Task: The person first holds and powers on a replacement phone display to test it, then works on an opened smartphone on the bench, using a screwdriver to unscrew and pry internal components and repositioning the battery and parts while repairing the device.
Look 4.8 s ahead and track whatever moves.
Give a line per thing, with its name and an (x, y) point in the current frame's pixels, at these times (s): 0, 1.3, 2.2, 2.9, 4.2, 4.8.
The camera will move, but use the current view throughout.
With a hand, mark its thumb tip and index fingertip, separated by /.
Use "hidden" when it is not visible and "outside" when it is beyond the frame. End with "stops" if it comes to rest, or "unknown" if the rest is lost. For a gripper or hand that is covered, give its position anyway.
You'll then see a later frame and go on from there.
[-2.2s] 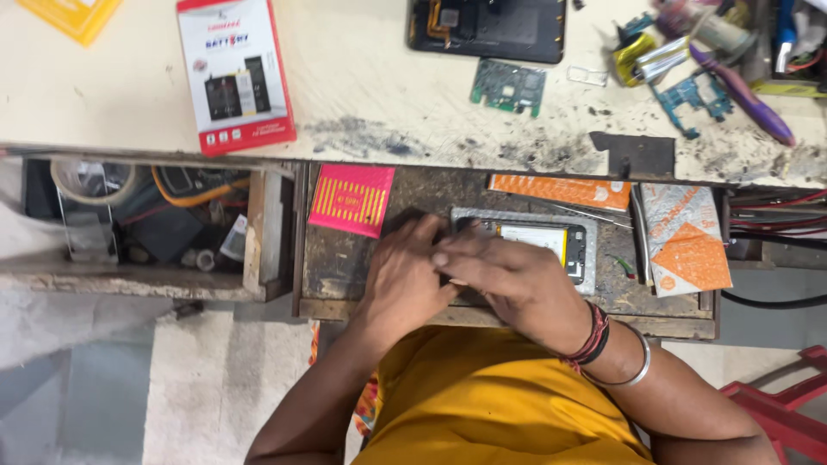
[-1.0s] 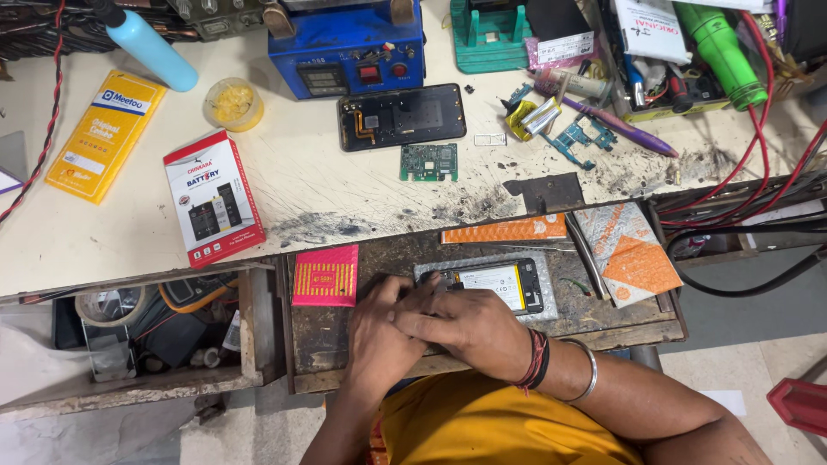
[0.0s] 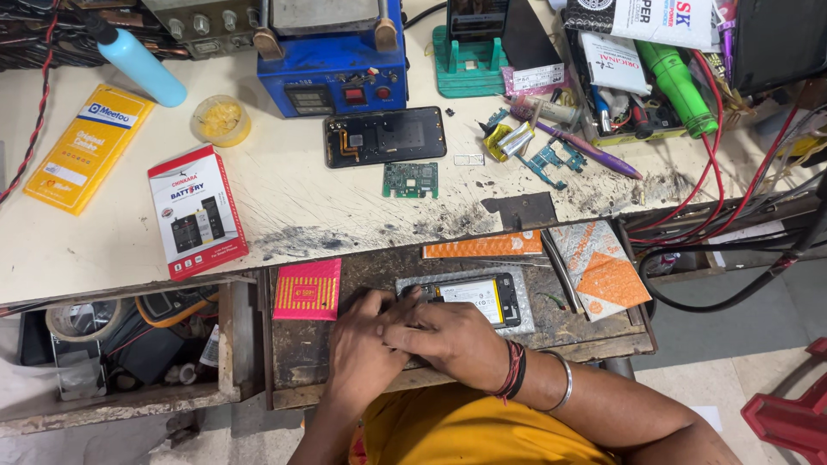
silver precision screwdriver with black cap: (530, 204) (503, 205) (514, 180) (498, 228) (478, 262) (486, 265)
left hand: (401, 339)/(419, 290) (433, 330)/(421, 290) (434, 329)/(423, 287) (434, 294)/(418, 246) (434, 285)/(429, 275) (440, 302)/(430, 266)
right hand: (414, 349)/(382, 337) (466, 221)/(499, 174) (452, 122)/(489, 98) (482, 238)/(519, 207) (468, 272)/(497, 243) (478, 274)/(511, 238)

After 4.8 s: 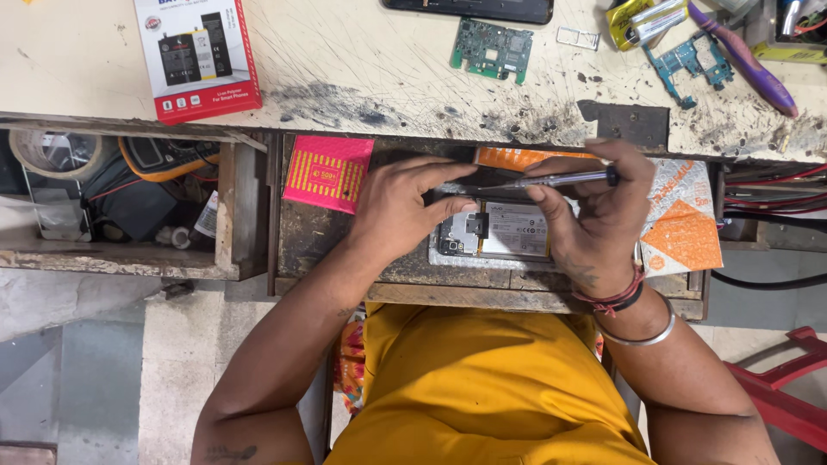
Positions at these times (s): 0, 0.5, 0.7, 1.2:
silver precision screwdriver with black cap: (548, 181) (524, 213) (519, 216) (483, 232)
left hand: (473, 213)/(471, 170) (473, 231)/(477, 182) (474, 231)/(476, 183) (474, 222)/(477, 182)
right hand: (532, 189)/(592, 154) (512, 221)/(547, 178) (508, 224)/(541, 181) (506, 244)/(498, 229)

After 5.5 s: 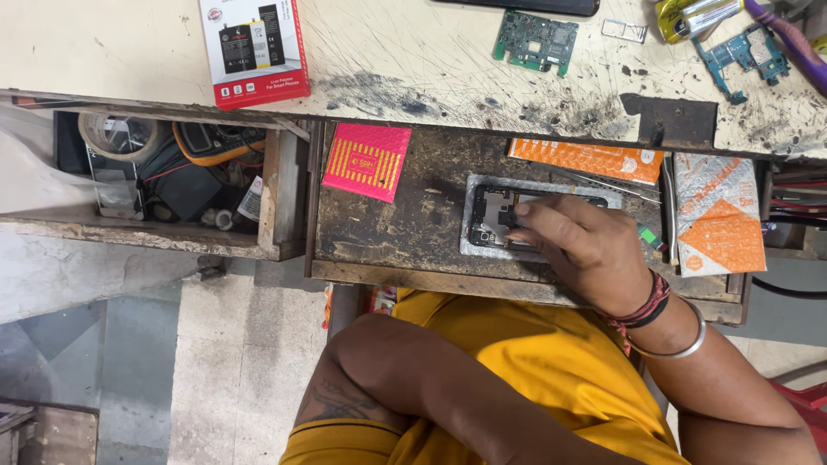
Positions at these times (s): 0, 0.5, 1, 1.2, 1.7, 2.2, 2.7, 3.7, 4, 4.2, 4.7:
silver precision screwdriver with black cap: (510, 217) (510, 217) (510, 216) (511, 216) (511, 209) (706, 37) outside (612, 157) (597, 161) (594, 162) (587, 175)
right hand: (530, 239)/(520, 207) (528, 235)/(524, 213) (521, 237)/(521, 209) (535, 243)/(524, 219) (519, 234)/(521, 206) (651, 51)/(748, 17) outside (600, 162)/(661, 142) (586, 165)/(638, 149) (585, 165)/(640, 149) (576, 179)/(629, 166)

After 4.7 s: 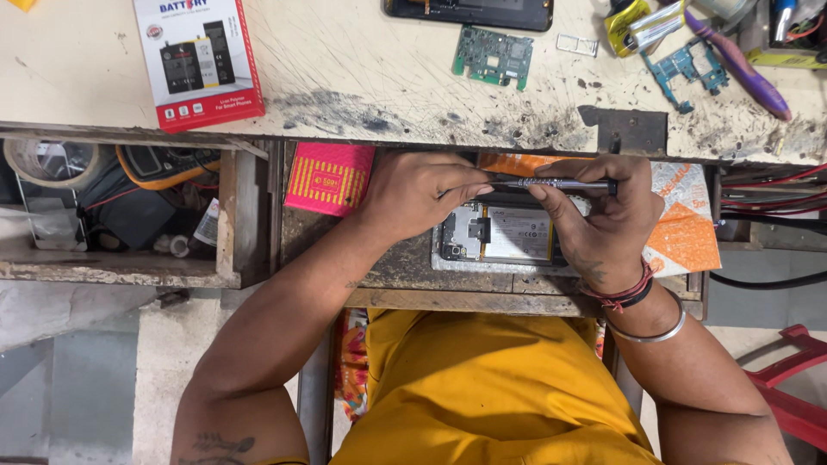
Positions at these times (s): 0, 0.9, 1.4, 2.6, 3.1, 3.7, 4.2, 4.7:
silver precision screwdriver with black cap: (549, 183) (534, 197) (510, 202) (457, 210) (457, 202) (459, 196) (461, 194) (471, 192)
left hand: (488, 191)/(485, 181) (480, 202)/(493, 165) (483, 209)/(498, 172) (464, 194)/(491, 166) (459, 193)/(482, 165) (463, 200)/(486, 162) (466, 195)/(484, 161) (468, 194)/(487, 160)
right hand: (539, 188)/(588, 173) (510, 207)/(567, 171) (489, 207)/(516, 188) (465, 224)/(447, 199) (459, 221)/(448, 194) (460, 218)/(462, 179) (462, 216)/(465, 176) (470, 214)/(470, 171)

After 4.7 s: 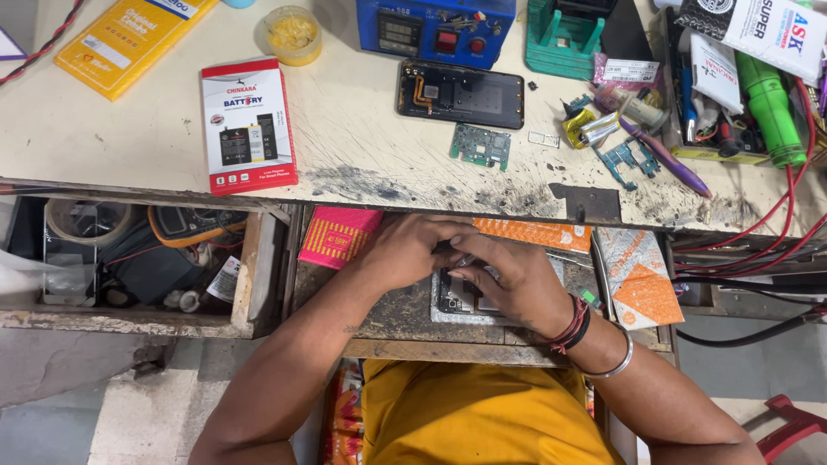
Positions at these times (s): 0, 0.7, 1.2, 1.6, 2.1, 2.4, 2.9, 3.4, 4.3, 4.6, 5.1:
silver precision screwdriver with black cap: (461, 257) (562, 98) (523, 82) (560, 115) (547, 233) (533, 242) (531, 245) (526, 251) (534, 263) (525, 259) (519, 258)
left hand: (458, 261)/(473, 231) (472, 264)/(484, 228) (472, 265)/(484, 228) (474, 260)/(482, 225) (483, 261)/(484, 224) (477, 261)/(475, 238) (475, 254)/(472, 244) (475, 255)/(473, 245) (474, 271)/(480, 238) (471, 270)/(478, 239) (469, 263)/(478, 241)
right hand: (461, 277)/(460, 239) (535, 93)/(588, 77) (501, 67)/(541, 54) (540, 109)/(585, 97) (546, 237)/(585, 223) (535, 246)/(569, 232) (529, 249)/(563, 235) (524, 255)/(557, 242) (520, 268)/(559, 238) (510, 262)/(546, 233) (508, 260)/(542, 232)

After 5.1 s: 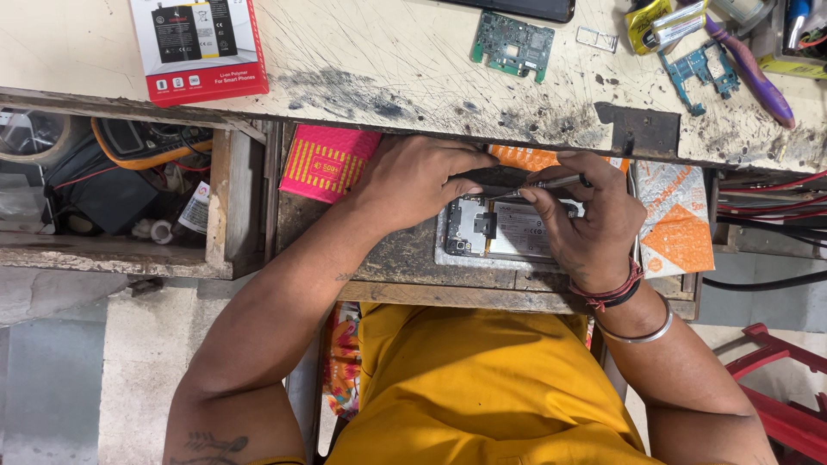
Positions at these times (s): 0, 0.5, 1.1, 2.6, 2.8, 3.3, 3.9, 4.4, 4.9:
silver precision screwdriver with black cap: (540, 187) (535, 188) (510, 194) (499, 188) (497, 188) (499, 186) (510, 189) (635, 122) outside
left hand: (480, 191)/(491, 165) (479, 189)/(491, 165) (481, 188)/(497, 161) (476, 181)/(490, 160) (474, 180)/(487, 161) (481, 182)/(499, 172) (470, 209)/(475, 184) (466, 207)/(465, 190) (467, 205)/(462, 192)
right hand: (527, 189)/(572, 157) (521, 190)/(565, 158) (518, 202)/(526, 170) (503, 199)/(509, 162) (500, 201)/(509, 164) (503, 202)/(513, 167) (502, 200)/(520, 161) (590, 140)/(686, 101) outside

